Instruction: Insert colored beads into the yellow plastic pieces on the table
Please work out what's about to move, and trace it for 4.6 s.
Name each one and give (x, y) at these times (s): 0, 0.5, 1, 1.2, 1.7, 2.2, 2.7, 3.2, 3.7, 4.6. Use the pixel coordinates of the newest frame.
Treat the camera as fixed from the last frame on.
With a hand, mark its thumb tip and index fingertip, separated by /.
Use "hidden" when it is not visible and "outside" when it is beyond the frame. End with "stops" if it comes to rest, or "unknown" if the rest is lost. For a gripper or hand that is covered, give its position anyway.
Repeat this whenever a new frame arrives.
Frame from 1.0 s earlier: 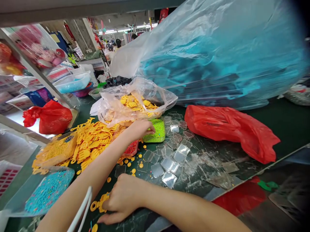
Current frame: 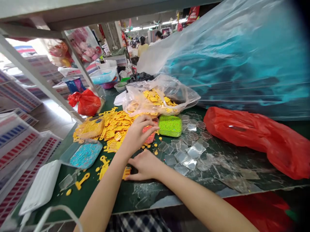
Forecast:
yellow slotted plastic piece: (126, 173) (122, 172) (122, 169) (122, 169) (122, 169) (121, 170) (115, 168) (118, 168) (122, 169) (122, 170)
clear plastic cover: hidden hidden hidden hidden (157, 150) (155, 153) (119, 166) (120, 167) (122, 169) (123, 169)
left hand: (157, 128)/(156, 131) (119, 170)/(121, 172) (122, 174)/(126, 174) (123, 174)/(127, 173) (122, 171)/(123, 170) (119, 169)/(121, 168) (119, 170)/(123, 159) (120, 174)/(123, 162) (120, 176)/(124, 161) (121, 173)/(125, 164)
right hand: (124, 182)/(130, 166) (123, 178)/(129, 166) (123, 176)/(129, 173) (124, 176)/(128, 176) (153, 155)/(154, 149) (156, 156)/(160, 156) (123, 166)/(126, 169) (120, 174)/(126, 172) (124, 175)/(129, 166) (125, 174)/(128, 167)

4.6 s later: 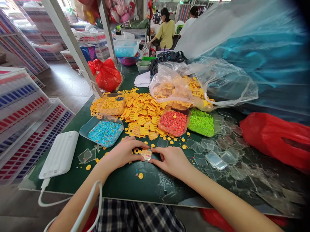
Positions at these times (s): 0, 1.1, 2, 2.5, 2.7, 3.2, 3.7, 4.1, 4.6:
yellow slotted plastic piece: (146, 155) (184, 92) hidden hidden hidden hidden hidden hidden hidden
clear plastic cover: (147, 155) (184, 92) hidden hidden hidden hidden hidden hidden hidden
left hand: (146, 159)/(149, 150) (132, 135)/(136, 132) (132, 137)/(135, 130) (134, 139)/(136, 132) (135, 139)/(138, 134) (136, 140)/(141, 138) (141, 143)/(144, 133) (148, 151)/(153, 144) (150, 150)/(152, 147)
right hand: (149, 160)/(151, 153) (181, 93)/(185, 90) (154, 148)/(152, 144) (149, 154)/(147, 144) (148, 152)/(147, 142) (148, 149)/(146, 137) (149, 163)/(149, 157) (145, 163)/(153, 152) (147, 160)/(151, 151)

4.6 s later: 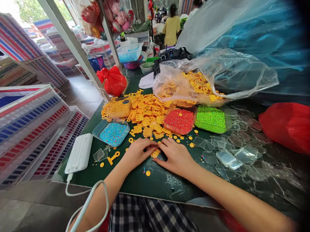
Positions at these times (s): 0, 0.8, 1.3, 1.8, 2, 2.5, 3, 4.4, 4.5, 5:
left hand: (155, 148)/(157, 146) (110, 127)/(110, 127) (114, 130)/(112, 133) (140, 135)/(138, 137) (157, 145)/(153, 147) (158, 147)/(159, 146) (156, 144)/(156, 146) (127, 129)/(124, 131) (144, 136)/(142, 136) (157, 146)/(158, 145)
right hand: (153, 158)/(157, 149) (155, 157)/(150, 153) (155, 156)/(152, 154) (155, 156)/(155, 148) (156, 156)/(159, 148) stops

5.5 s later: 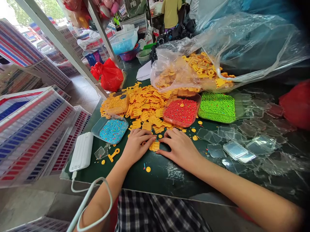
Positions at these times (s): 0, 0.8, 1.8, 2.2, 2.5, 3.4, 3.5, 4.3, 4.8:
clear tray of orange beads: (116, 104) (116, 104) (116, 104) (116, 104) (116, 104) (115, 105) (114, 103) (141, 104) (140, 111)
left hand: (156, 139)/(158, 139) (157, 136)/(158, 134) (156, 134)/(157, 134) (155, 138)/(155, 139) (155, 142)/(154, 143) (122, 110)/(121, 111) (122, 109)/(122, 110) (143, 118)/(144, 119) (147, 131)/(147, 130)

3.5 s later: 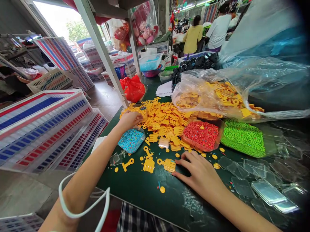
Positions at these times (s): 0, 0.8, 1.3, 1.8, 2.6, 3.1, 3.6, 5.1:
clear tray of orange beads: (135, 113) (164, 119) (162, 126) (151, 112) (135, 117) (137, 116) stops
left hand: (142, 120)/(141, 120) (165, 134)/(165, 134) (167, 147)/(165, 146) (154, 125)/(155, 126) (137, 110)/(135, 111) (140, 115)/(138, 114) (139, 109)/(134, 111) (173, 166)/(178, 163)
right hand: (173, 171)/(176, 164) (173, 171)/(177, 164) (173, 172)/(177, 165) (174, 171)/(176, 165) (174, 171)/(176, 166) (174, 171)/(176, 165) (172, 172)/(177, 165) (177, 173)/(180, 171)

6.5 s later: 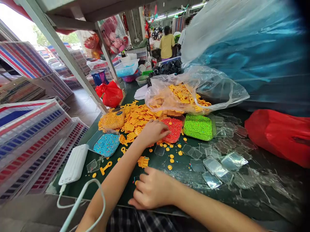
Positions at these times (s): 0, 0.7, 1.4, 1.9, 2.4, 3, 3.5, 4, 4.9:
yellow slotted plastic piece: (143, 162) (143, 162) (143, 162) (143, 162) (143, 162) (143, 163) (145, 163) (141, 166) (137, 167)
left hand: (170, 132)/(168, 133) (171, 136)/(169, 138) (175, 135)/(173, 136) (173, 137)/(171, 139) (175, 121)/(173, 124) (141, 158)/(142, 158) (145, 166)/(147, 165) (143, 164)/(146, 163) (135, 179)/(153, 190)
right hand: (128, 204)/(143, 195) (129, 208)/(147, 202) (126, 214)/(142, 207) (128, 208)/(142, 202) (133, 180)/(146, 182) outside unknown

